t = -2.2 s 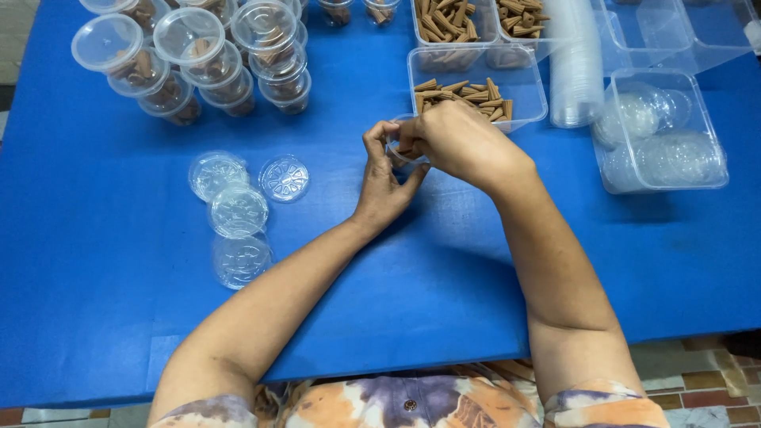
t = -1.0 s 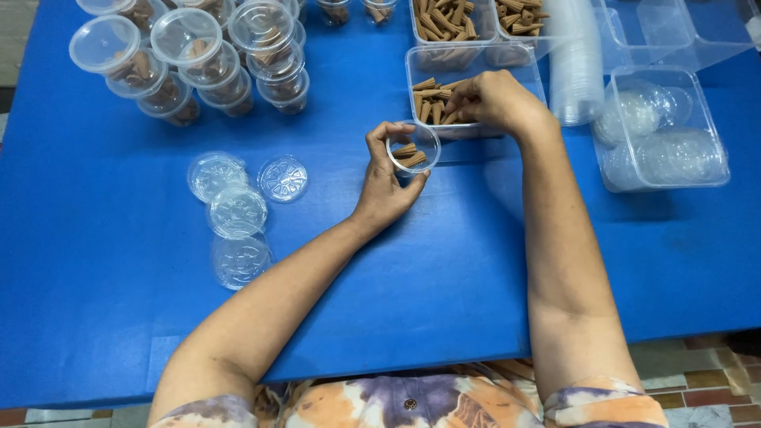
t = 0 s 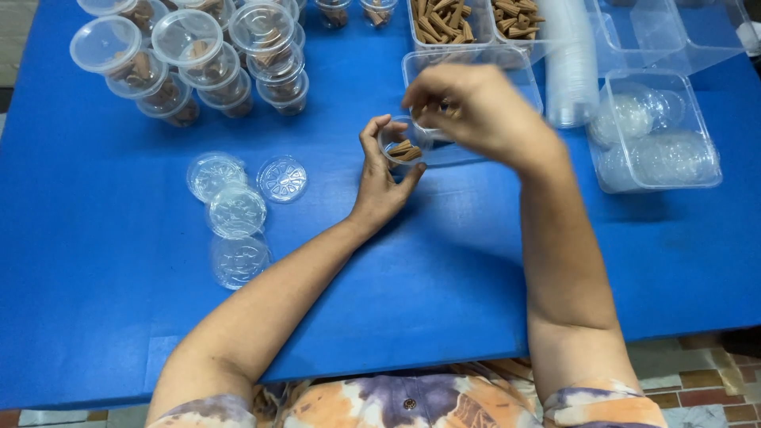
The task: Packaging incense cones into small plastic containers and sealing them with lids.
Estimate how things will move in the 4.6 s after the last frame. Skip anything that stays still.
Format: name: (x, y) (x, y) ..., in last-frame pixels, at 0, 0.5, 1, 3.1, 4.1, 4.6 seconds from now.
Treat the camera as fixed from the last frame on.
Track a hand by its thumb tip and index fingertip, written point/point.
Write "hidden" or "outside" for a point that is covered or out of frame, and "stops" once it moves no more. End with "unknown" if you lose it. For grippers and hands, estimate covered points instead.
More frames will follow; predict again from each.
small clear plastic cup: (404, 144) (393, 149) (402, 147) (381, 136) (356, 146) (353, 154)
round clear embossed lid: (282, 178) (282, 178) (282, 178) (282, 178) (325, 162) (352, 153)
brown incense cone: (426, 112) (412, 131) (401, 146) hidden hidden hidden
left hand: (422, 164)/(389, 119) (422, 162)/(386, 115) (419, 164)/(384, 116) (371, 158)/(341, 130) (384, 154)/(338, 115) (377, 174)/(326, 127)
right hand: (418, 119)/(409, 109) (399, 154)/(390, 145) (417, 137)/(415, 140) (331, 173)/(320, 171) (340, 162)/(337, 147) (374, 143)/(370, 125)

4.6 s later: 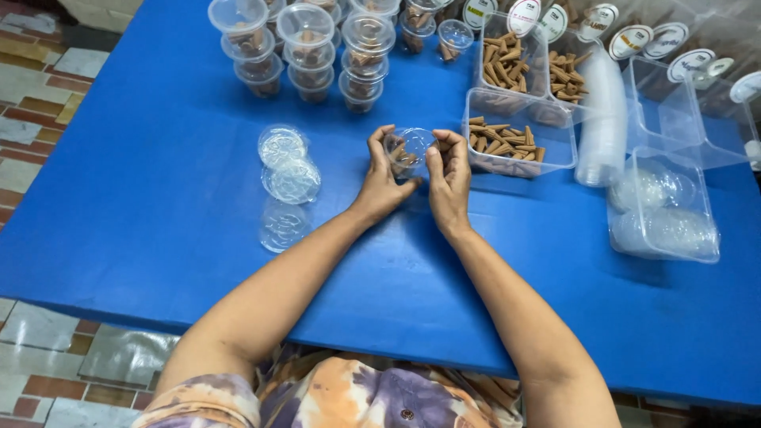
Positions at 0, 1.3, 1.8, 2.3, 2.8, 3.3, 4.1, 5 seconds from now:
small clear plastic cup: (407, 156) (406, 158) (404, 157) (410, 161) (401, 152) (412, 141) (403, 149) (403, 147)
left hand: (423, 179)/(390, 127) (397, 147)/(399, 136) (389, 143)/(395, 127) (396, 147)/(407, 132) (379, 135)/(397, 123) (404, 143)/(398, 109) (383, 137)/(393, 118) (386, 136)/(394, 117)
right hand: (435, 147)/(436, 132) (427, 150)/(420, 140) (427, 149)/(420, 144) (432, 146)/(426, 145) (395, 167)/(411, 124) (416, 154)/(431, 116) (399, 167)/(418, 125) (394, 171)/(422, 119)

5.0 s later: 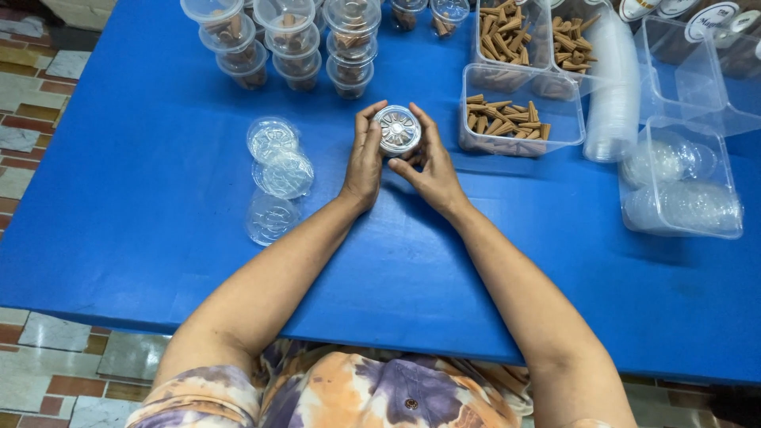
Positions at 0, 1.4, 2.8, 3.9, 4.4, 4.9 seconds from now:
small clear plastic cup: (397, 134) (440, 22) outside stops
round clear embossed lid: (396, 130) (442, 15) outside stops
left hand: (377, 124)/(385, 103) (386, 135)/(390, 122) (391, 135)/(401, 126) stops
right hand: (389, 161)/(415, 103) (427, 24)/outside (444, 10)/outside (431, 49)/(448, 11) (432, 48)/(449, 8) (419, 59)/(441, 16)

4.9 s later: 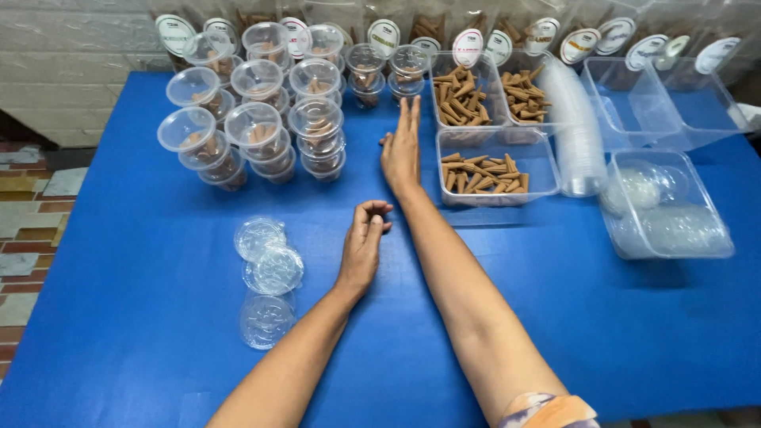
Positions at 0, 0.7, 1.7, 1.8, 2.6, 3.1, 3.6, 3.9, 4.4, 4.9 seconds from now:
small clear plastic cup: hidden hidden hidden hidden (591, 191) (600, 187) (470, 225) (426, 205) (435, 215) (436, 215)
left hand: (375, 215)/(385, 204) (406, 231)/(411, 220) (429, 216)/(435, 206) (430, 216)/(436, 206) (433, 216)/(438, 208) (431, 214)/(435, 202) (472, 247)/(453, 206) (432, 224)/(415, 184) (427, 235)/(432, 194) (427, 239)/(434, 195)
right hand: (390, 134)/(402, 96) (429, 239)/(418, 233) (606, 185)/(598, 176) (601, 181)/(598, 175) (613, 180)/(601, 179) (628, 175)/(621, 168) (491, 201)/(489, 204) (426, 242)/(427, 223) (425, 238)/(423, 235) (424, 240)/(423, 235)

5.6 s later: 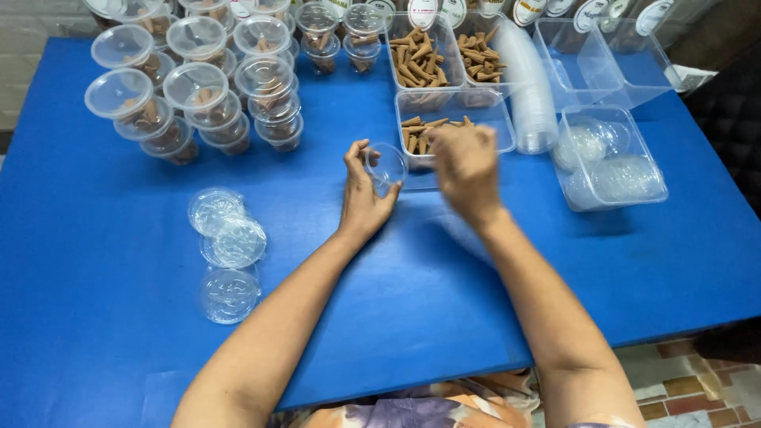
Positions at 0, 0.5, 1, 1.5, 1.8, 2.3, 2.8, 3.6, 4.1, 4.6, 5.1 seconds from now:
small clear plastic cup: (384, 168) (384, 160) (385, 159) (382, 157) (380, 157) (375, 163) (375, 161) (378, 160) (381, 161) (374, 156) (369, 157)
brown incense cone: hidden hidden hidden (431, 121) (418, 132) (395, 150) (370, 170) (373, 167) (377, 166) (372, 165) (367, 166)
brown incense cone: hidden hidden hidden hidden hidden hidden hidden hidden (414, 131) (398, 124) (377, 164)
right hand: (427, 145)/(426, 141) (434, 121)/(428, 122) (432, 131)/(432, 127) (439, 129)/(437, 124) (420, 126)/(419, 123) (389, 170)/(393, 172) (387, 161)/(385, 168) (426, 131)/(419, 128) (415, 138)/(413, 133) (415, 125)/(410, 123) (386, 158)/(384, 160)

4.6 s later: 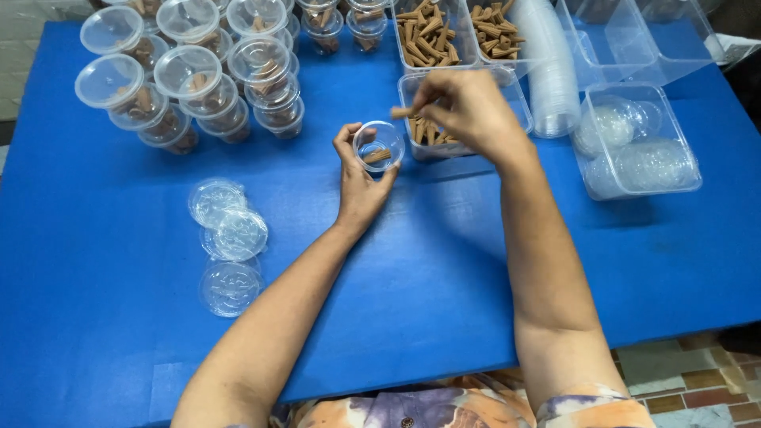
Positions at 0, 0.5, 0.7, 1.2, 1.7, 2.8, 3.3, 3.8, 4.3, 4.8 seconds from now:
brown incense cone: (403, 112) (382, 154) (380, 156) (380, 155) (381, 156) (378, 156) (372, 158) (375, 158) stops
brown incense cone: hidden hidden hidden hidden hidden (373, 140) (367, 154) stops
right hand: (422, 113)/(415, 111) (391, 149)/(389, 151) (392, 149)/(386, 151) (408, 114)/(398, 116) (434, 128)/(432, 124) (377, 138)/(377, 134) (374, 138)/(372, 139) (386, 137)/(379, 145) (389, 134)/(379, 136) (434, 106)/(424, 108)

